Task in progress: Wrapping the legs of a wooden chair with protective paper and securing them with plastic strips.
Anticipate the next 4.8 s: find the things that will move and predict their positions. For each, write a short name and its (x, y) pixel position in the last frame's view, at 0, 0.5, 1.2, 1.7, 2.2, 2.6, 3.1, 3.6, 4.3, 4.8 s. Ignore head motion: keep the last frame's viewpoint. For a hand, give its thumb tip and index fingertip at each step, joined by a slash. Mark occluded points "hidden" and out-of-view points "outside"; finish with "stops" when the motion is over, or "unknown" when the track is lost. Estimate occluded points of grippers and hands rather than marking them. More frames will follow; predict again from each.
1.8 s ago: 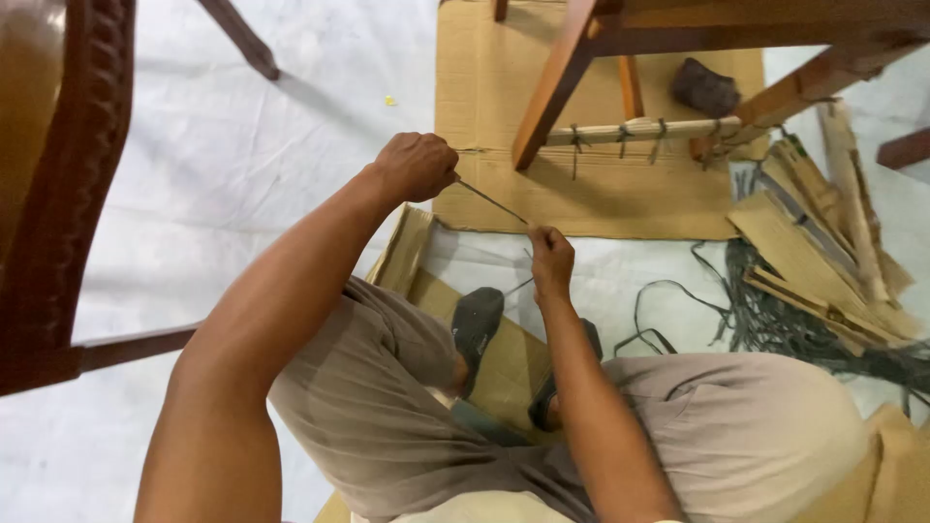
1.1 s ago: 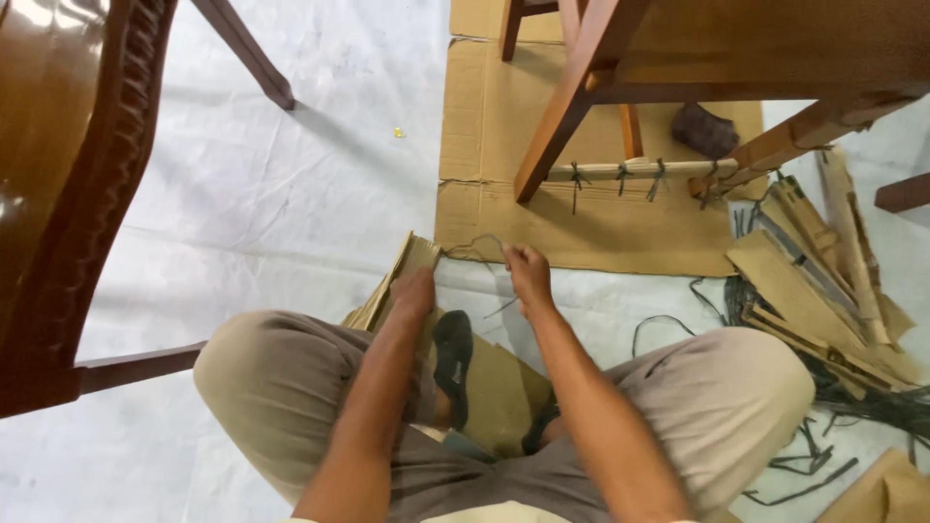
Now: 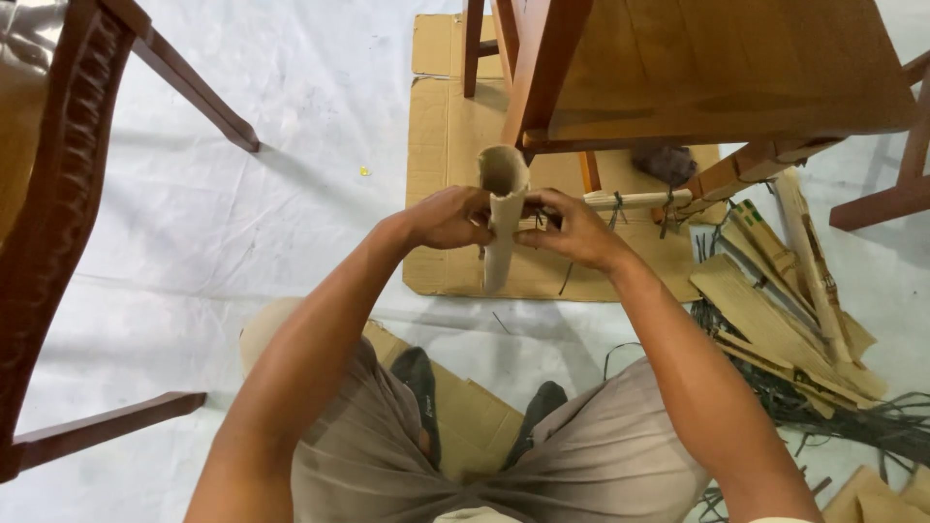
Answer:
folded brown cardboard sleeve: (501, 218) (496, 235) (494, 186) (497, 173) (494, 185) (497, 187) (494, 190) (490, 191) (491, 191) (490, 205)
dark plastic tying strip: (541, 218) hidden hidden hidden hidden (541, 195) (559, 242) (469, 148) (466, 161) (459, 164)
left hand: (487, 237)/(494, 227) (474, 224)/(476, 219) (480, 174)/(482, 146) (524, 186)/(492, 131) (529, 195)/(505, 161) (530, 190)/(507, 158) (529, 202)/(510, 161) (525, 204)/(510, 162) (519, 203)/(504, 160) (489, 211)/(492, 156)
right hand: (517, 242)/(513, 203) (521, 252)/(514, 220) (499, 190)/(519, 170) (501, 190)/(508, 175) (516, 206)/(528, 177) (551, 190)/(550, 181) (547, 181)/(542, 179) (540, 195)/(528, 192) (493, 208)/(496, 187) (498, 206)/(501, 187)

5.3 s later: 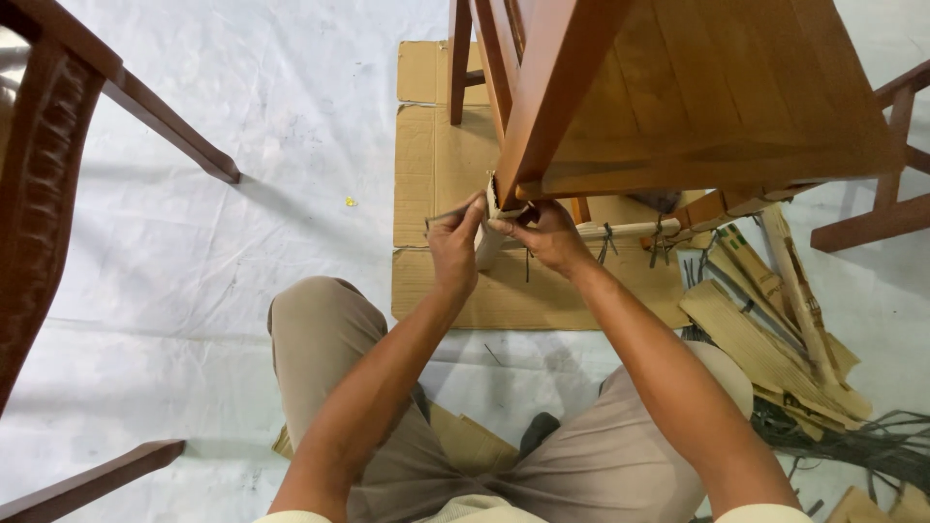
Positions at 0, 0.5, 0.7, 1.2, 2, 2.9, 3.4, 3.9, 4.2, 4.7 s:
dark plastic tying strip: (450, 212) (461, 221) (463, 223) (501, 223) (498, 216) (474, 232) (491, 211) (495, 212) stops
left hand: (478, 202)/(483, 190) (490, 209)/(493, 193) (492, 210)/(495, 193) (492, 220)/(495, 215) (498, 220)/(494, 221) (497, 237)/(499, 238) (492, 240)/(493, 230) (490, 245)/(485, 241) (486, 242)/(481, 236) (486, 264)/(482, 261)
right hand: (494, 226)/(500, 204) (508, 226)/(534, 208) (521, 230)/(531, 228) (522, 221)/(522, 228) (516, 229)/(517, 234) (494, 267)/(499, 271) (499, 222)/(498, 224) (510, 219)/(506, 228) (504, 225)/(501, 226) (513, 228)/(506, 227)

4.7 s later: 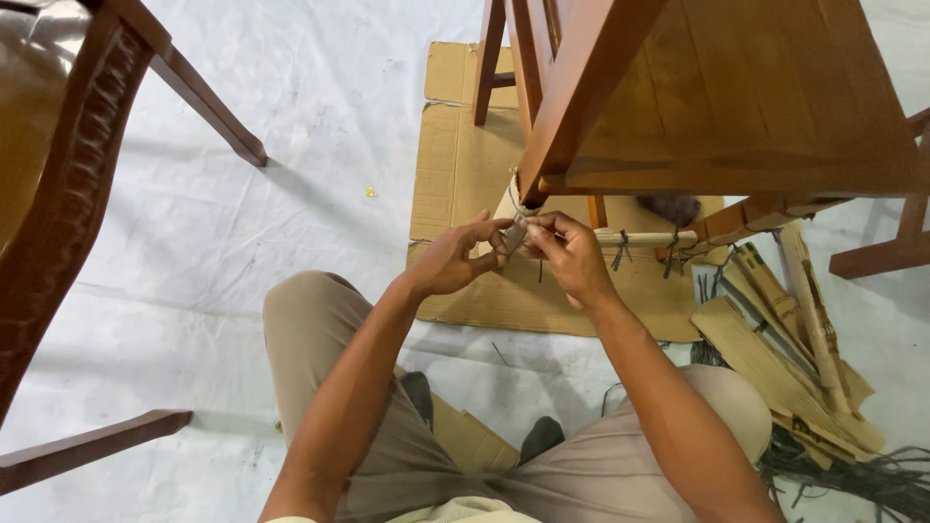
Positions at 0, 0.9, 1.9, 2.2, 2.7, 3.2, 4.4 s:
dark plastic tying strip: (519, 212) (509, 233) (510, 221) (506, 213) (508, 216) (507, 220) (516, 224)
left hand: (502, 262)/(498, 259) (496, 258)/(493, 260) (502, 224)/(506, 227) (501, 222)/(504, 221) (506, 241)/(508, 232) (489, 213)/(483, 224) (483, 212)/(485, 218)
right hand: (531, 229)/(525, 228) (519, 256)/(509, 238) (518, 231)/(523, 226) (519, 235)/(518, 226) (510, 239)/(508, 234) (525, 230)/(530, 226) (539, 232)/(539, 231)

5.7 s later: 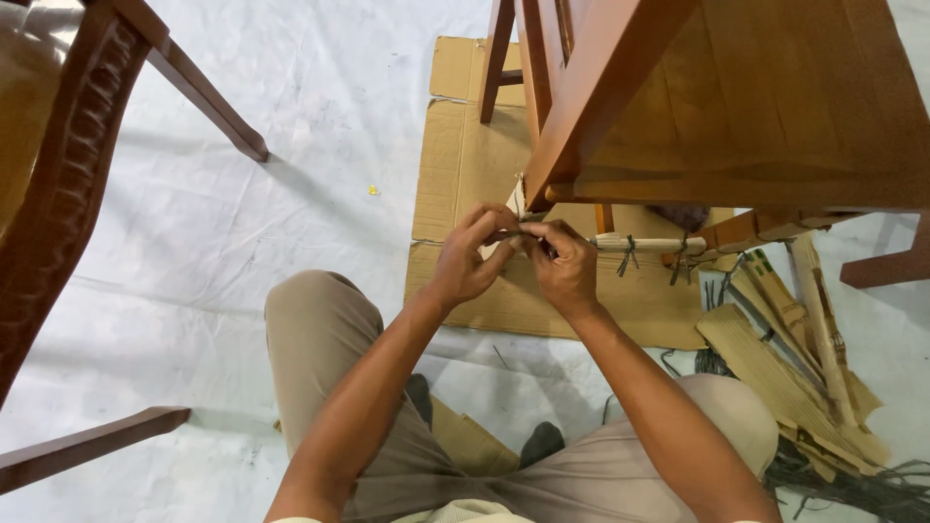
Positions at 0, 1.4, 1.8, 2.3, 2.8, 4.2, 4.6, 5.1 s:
left hand: (516, 243)/(516, 231) (514, 229)/(514, 220) (513, 228)/(515, 216) (510, 223)/(515, 219) (505, 217)/(508, 214) (465, 233)/(470, 218) (359, 273)/(358, 261) (377, 340)/(373, 329)
right hand: (524, 235)/(525, 223) (528, 229)/(531, 221) (528, 232)/(528, 222) (522, 236)/(520, 229) (526, 241)/(528, 233) (507, 305)/(513, 299) (455, 307)/(459, 298) (446, 316)/(448, 306)

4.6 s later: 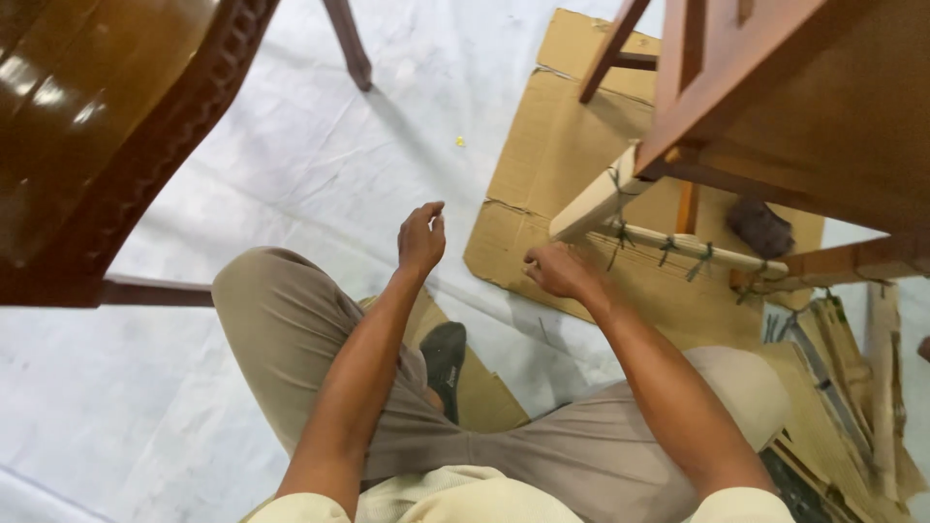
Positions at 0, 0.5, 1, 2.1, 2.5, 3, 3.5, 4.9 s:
dark plastic tying strip: hidden hidden hidden hidden hidden hidden (730, 473) (627, 324)
left hand: (440, 214)/(442, 203) (433, 285)/(430, 275) (528, 297)/(531, 287) (629, 443)/(631, 436) (620, 452)/(627, 438) (610, 455)/(618, 444) (617, 451)/(621, 442) (608, 275)/(619, 280)
right hand: (526, 269)/(529, 263) (511, 278)/(513, 269) (581, 319)/(579, 310) (653, 471)/(659, 464) (705, 490)/(721, 495) (751, 518)/(759, 516) (711, 480)/(715, 484) (637, 351)/(628, 355)

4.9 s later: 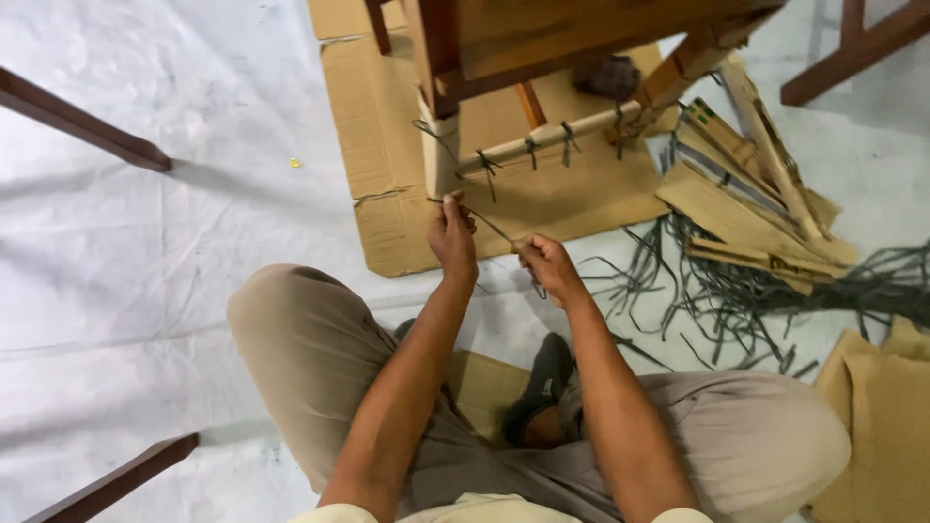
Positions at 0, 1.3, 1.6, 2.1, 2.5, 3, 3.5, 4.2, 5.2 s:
dark plastic tying strip: (494, 230) (376, 92) (425, 116) (471, 140) (440, 165) (444, 173) (445, 168) (428, 158) (436, 161)
left hand: (450, 197)/(466, 195) (415, 120)/(416, 68) (418, 121)/(420, 116) (421, 155)/(428, 159) (435, 167)/(440, 175) (443, 174)/(451, 178) (445, 188)/(449, 177) (429, 165)/(432, 172) (425, 175)/(429, 155)
right hand: (516, 247)/(512, 255) (463, 107)/(452, 106) (471, 120)/(468, 121) (482, 151)/(481, 165) (455, 186)/(459, 198) (459, 185)/(460, 188) (444, 164)/(454, 165) (438, 173)/(436, 164) (440, 165)/(445, 162)

